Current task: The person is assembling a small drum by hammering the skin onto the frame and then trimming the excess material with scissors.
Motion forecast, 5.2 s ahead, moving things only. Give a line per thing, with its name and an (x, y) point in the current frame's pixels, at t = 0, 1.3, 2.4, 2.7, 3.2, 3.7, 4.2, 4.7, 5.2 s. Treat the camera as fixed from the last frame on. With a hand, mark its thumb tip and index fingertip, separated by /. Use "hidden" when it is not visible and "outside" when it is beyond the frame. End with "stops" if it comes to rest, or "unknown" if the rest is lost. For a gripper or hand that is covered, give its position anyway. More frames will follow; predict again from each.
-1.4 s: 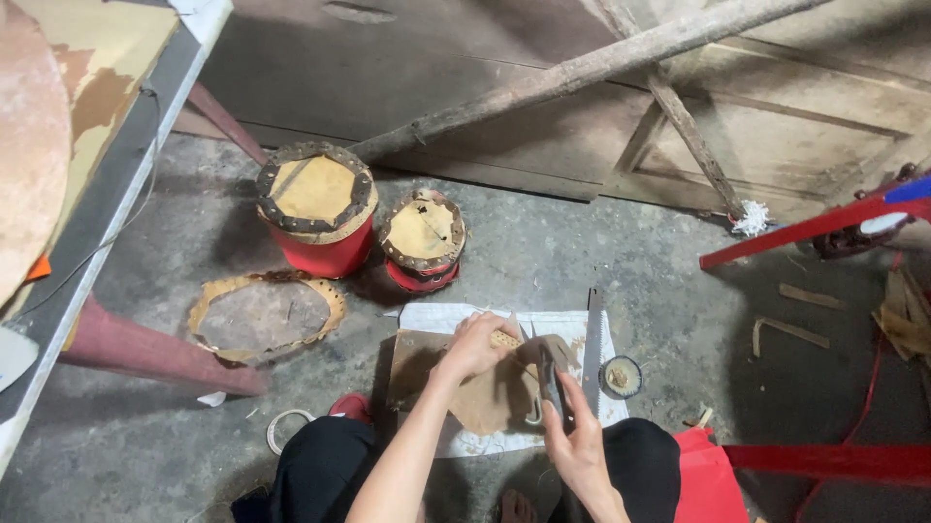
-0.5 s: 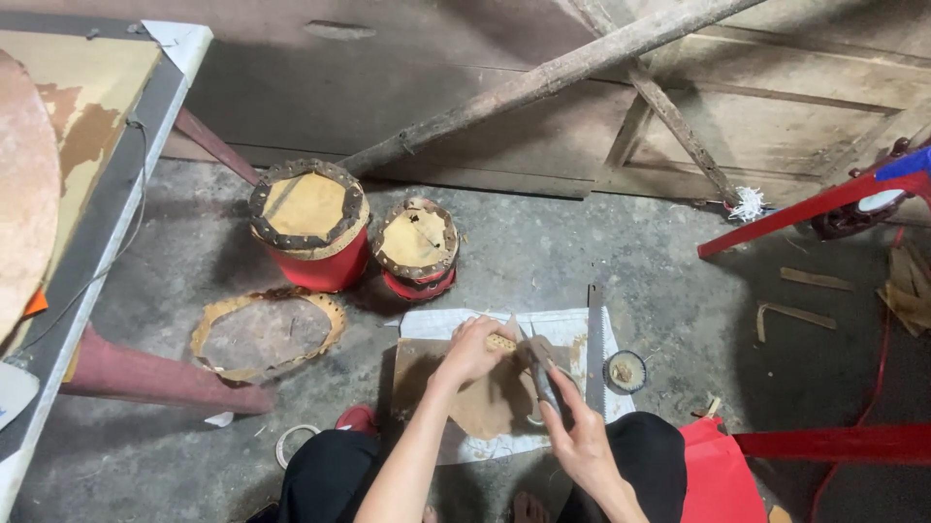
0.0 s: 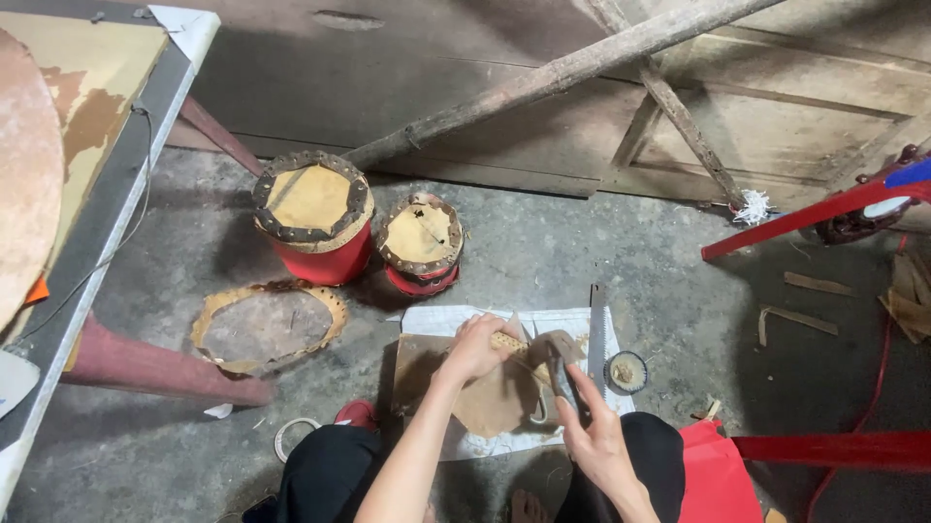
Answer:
claw hammer: (566, 389) (553, 382) (550, 380) (542, 382) (625, 398) (736, 470) (702, 490) (693, 502) (669, 473)
left hand: (504, 352)/(513, 341) (511, 352)/(514, 340) (508, 350)/(514, 339) (507, 350)/(510, 339) (505, 351)/(513, 339) (501, 349)/(507, 320) (487, 336)/(473, 310) (477, 336)/(463, 315) (472, 343)/(459, 319)
right hand: (560, 409)/(567, 368) (547, 403)/(559, 363) (544, 401)/(554, 353) (538, 402)/(546, 359) (618, 411)/(634, 366) (722, 479)/(746, 449) (682, 498)/(711, 478) (678, 508)/(706, 485) (657, 493)/(673, 462)

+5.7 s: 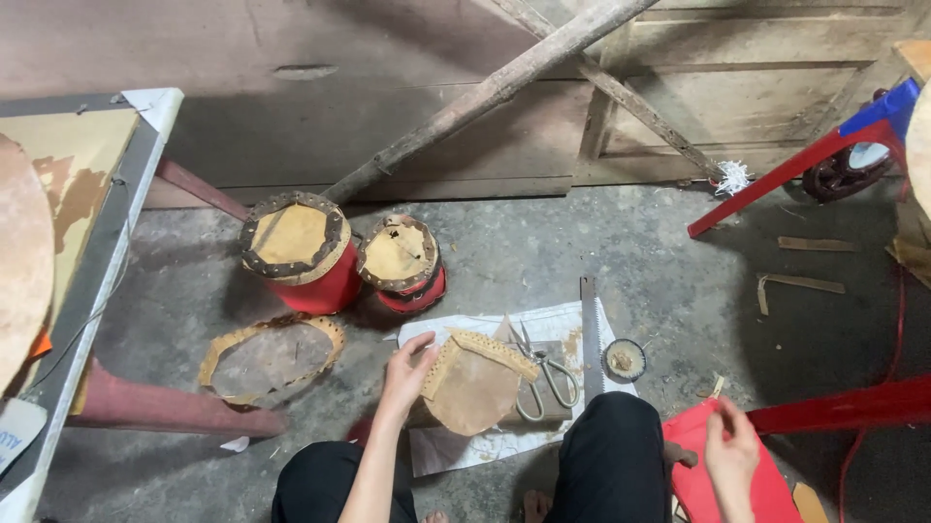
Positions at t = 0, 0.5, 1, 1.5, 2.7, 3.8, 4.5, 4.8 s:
round drum skin with perforated edge strip: (473, 384) (473, 376) (466, 376) (469, 378) (457, 361) (461, 362) (466, 356) (465, 356)
left hand: (435, 353)/(435, 337) (436, 355)/(436, 331) (432, 356)/(438, 333) (433, 360)/(440, 338) (430, 385)/(416, 369) (437, 342)/(421, 312) (447, 334)/(451, 314) (447, 333)/(452, 310)
right hand: (715, 421)/(721, 402) (513, 401)/(533, 380) (490, 391)/(520, 380) (490, 396)/(507, 373) (475, 345)/(484, 322) (475, 367)/(496, 322) stops

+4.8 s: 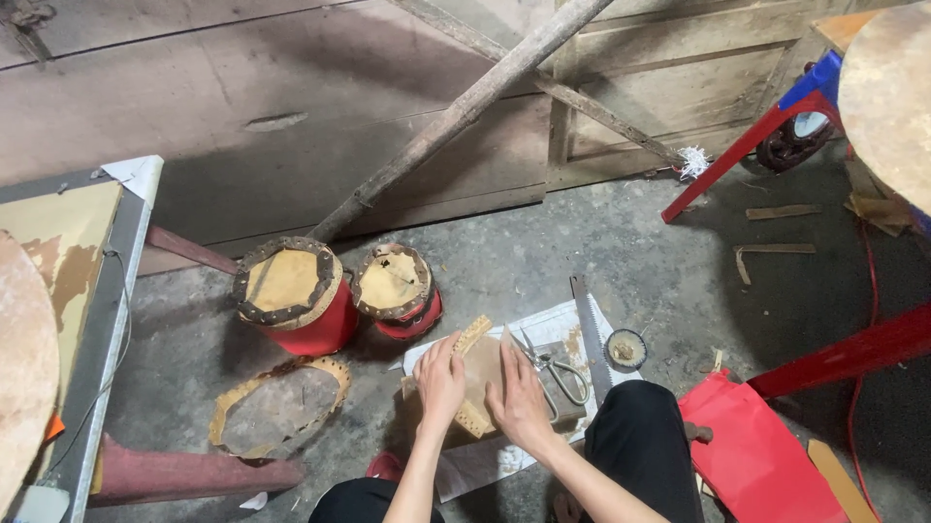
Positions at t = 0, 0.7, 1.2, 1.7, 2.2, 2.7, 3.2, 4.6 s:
right hand: (489, 388)/(505, 344) (471, 373)/(468, 334) (470, 370)/(467, 336) (460, 371)/(468, 334) (471, 366)/(465, 337) (502, 336)/(503, 311) (484, 328)/(484, 329) (558, 317)/(554, 314)

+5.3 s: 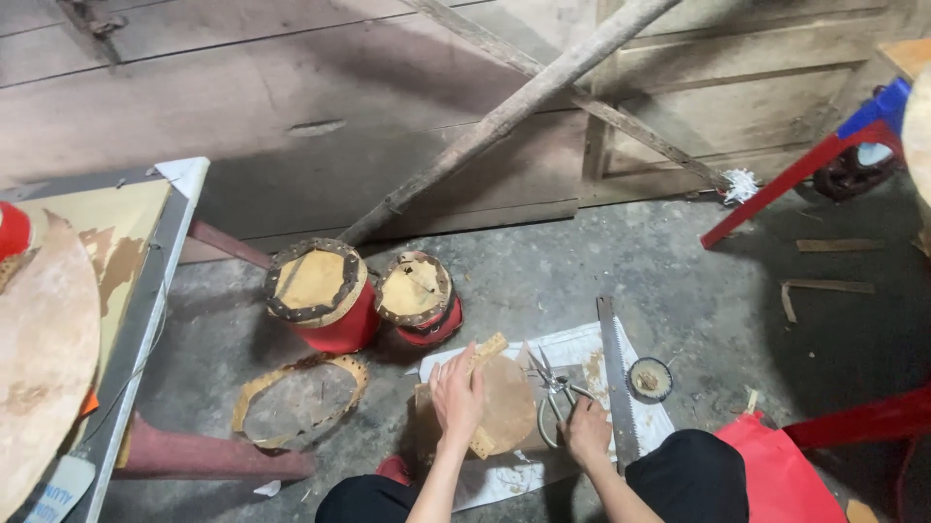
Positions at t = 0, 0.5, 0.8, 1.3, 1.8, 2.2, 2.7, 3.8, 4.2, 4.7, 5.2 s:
large metal scissors: (556, 391) (554, 395) (573, 368) (565, 387) (559, 381) (551, 378) (538, 365) (515, 356) (513, 354) (512, 354) (525, 363)
right hand: (561, 422)/(582, 398) (563, 417)/(587, 408) (570, 374)/(593, 382) (573, 400)/(596, 395) (573, 398)/(597, 395) (562, 393)/(585, 391) (551, 379)/(575, 380) (543, 385)/(557, 361) (543, 379)/(563, 359) (543, 375)/(557, 359) (550, 384)/(570, 370)

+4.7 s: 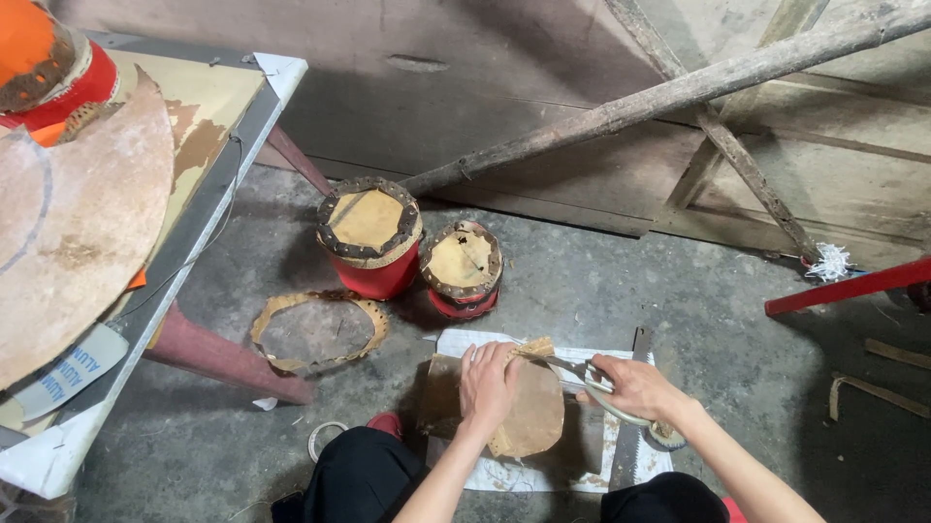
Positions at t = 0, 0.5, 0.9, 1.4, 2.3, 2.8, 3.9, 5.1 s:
large metal scissors: (586, 376) (597, 386) (584, 377) (583, 378) (585, 380) (580, 374) (574, 372) (598, 407)
right hand: (582, 395)/(600, 382) (588, 407)/(609, 397) (577, 400)/(598, 391) (574, 398)/(599, 395) (578, 396)/(601, 406) (569, 387)/(593, 389) (562, 387)/(593, 389) (577, 399)/(581, 436)

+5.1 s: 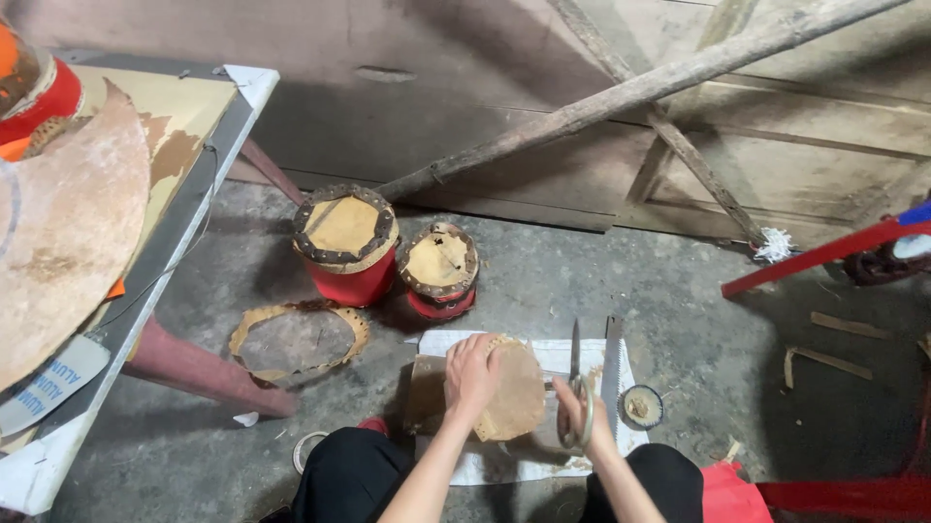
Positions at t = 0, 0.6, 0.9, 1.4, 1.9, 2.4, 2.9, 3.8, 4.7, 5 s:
large metal scissors: (577, 386) (562, 414) (566, 420) (566, 418) (563, 422) (558, 417) (554, 420) (552, 388) (537, 351) (538, 352)
left hand: (497, 352)/(496, 336) (487, 353)/(492, 338) (487, 354)/(497, 341) (481, 361)/(496, 342) (474, 357)/(493, 338) (472, 356)/(489, 336) (478, 354)/(490, 346) (464, 366)/(473, 349) (456, 381)/(444, 369) (456, 375)/(456, 358)
right hand: (557, 381)/(563, 415) (535, 419)/(538, 423) (538, 418)/(538, 429) (541, 418)/(537, 427) (535, 416)/(530, 425) (533, 416)/(528, 426) (531, 419)/(529, 430) (539, 399)/(543, 394) (533, 362)/(532, 373) (535, 362)/(533, 373)

